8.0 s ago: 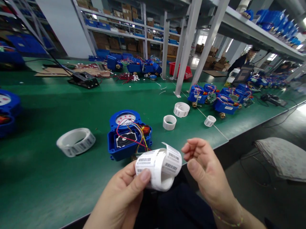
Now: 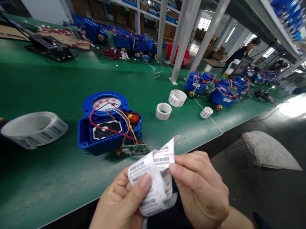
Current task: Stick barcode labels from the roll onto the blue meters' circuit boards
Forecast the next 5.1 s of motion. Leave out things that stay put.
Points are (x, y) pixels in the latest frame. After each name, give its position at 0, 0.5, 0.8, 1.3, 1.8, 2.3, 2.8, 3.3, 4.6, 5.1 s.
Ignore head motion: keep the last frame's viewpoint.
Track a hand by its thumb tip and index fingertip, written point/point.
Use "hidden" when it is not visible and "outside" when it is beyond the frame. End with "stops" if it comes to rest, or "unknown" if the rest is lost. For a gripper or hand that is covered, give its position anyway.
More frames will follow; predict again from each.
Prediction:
loose roll of white barcode labels: (153, 179) (157, 178) (161, 176) (165, 170) (162, 155) (174, 133) (168, 128) (166, 125) stops
single barcode label: hidden hidden hidden hidden (195, 148) (206, 140) (218, 117) (188, 121) (150, 61) (148, 169)
green wired circuit board: (136, 149) (136, 149) (136, 149) (136, 149) (136, 149) (136, 149) (136, 149) (136, 149) (145, 125) (151, 123)
right hand: (176, 170)/(168, 169) (180, 164)/(171, 165) (179, 159)/(174, 165) (183, 154)/(179, 158) (206, 154)/(204, 155) (210, 148)/(211, 149) (199, 148)/(215, 131) (165, 156)/(186, 131) (142, 108)/(152, 76) (166, 157)/(174, 172)

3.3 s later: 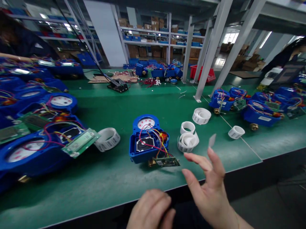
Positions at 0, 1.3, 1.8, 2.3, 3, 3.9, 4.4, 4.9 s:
single barcode label: (212, 141) (180, 93) (177, 179) (178, 160) (176, 159) (181, 159) (186, 170) (152, 160)
green wired circuit board: (167, 162) (175, 142) (179, 140) (181, 138) (180, 137) (182, 137) (164, 154) (148, 125)
left hand: (170, 207)/(177, 196) (163, 149)/(180, 152) (170, 149)/(182, 150) (170, 147)/(177, 152) (170, 146)/(178, 148) (172, 147)/(180, 148) (151, 151)/(151, 171) (124, 131)/(140, 126)
right hand: (190, 171)/(210, 151) (173, 129)/(180, 101) (191, 172)/(198, 187) (183, 157)/(190, 159) (181, 156)/(191, 158) (187, 156)/(196, 166) (192, 172)/(193, 175) (161, 159)/(159, 162)

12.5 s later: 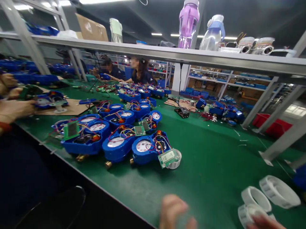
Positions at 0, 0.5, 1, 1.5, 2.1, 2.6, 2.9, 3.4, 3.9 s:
wide roll of white barcode labels: (175, 159) (184, 158) (226, 164) (235, 166) stops
blue water meter with open housing: (149, 148) (150, 147) (152, 147) (213, 181) (219, 185) (221, 185) (226, 188) stops
green circuit board with LCD: (168, 158) (168, 158) (167, 163) (188, 195) (198, 196) (193, 196) (196, 182) (209, 186) (245, 185)
left hand: (174, 194)/(170, 181) (148, 150)/(152, 151) (155, 146)/(158, 146) (202, 167)/(208, 178) (199, 218)/(190, 173) (200, 194)/(187, 167) (198, 174)/(196, 174) (218, 196)/(196, 150) (228, 175)/(227, 168)
right hand: (210, 178)/(214, 163) (181, 161)/(188, 144) (207, 161)/(214, 151) (224, 221)/(236, 198) (230, 217)/(245, 200) (232, 220)/(253, 205) (236, 224)/(243, 208) (231, 207)/(223, 192) (258, 207)/(254, 213)

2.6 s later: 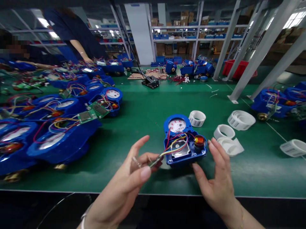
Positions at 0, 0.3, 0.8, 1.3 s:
green circuit board with LCD: (152, 165) (151, 151) (158, 150) (201, 132)
left hand: (152, 162)/(149, 139) (146, 143)/(157, 142) (169, 156)/(147, 117) (181, 129)/(181, 123)
right hand: (197, 165)/(210, 146) (196, 170)/(199, 154) (182, 161)/(170, 150) (212, 147)/(210, 153)

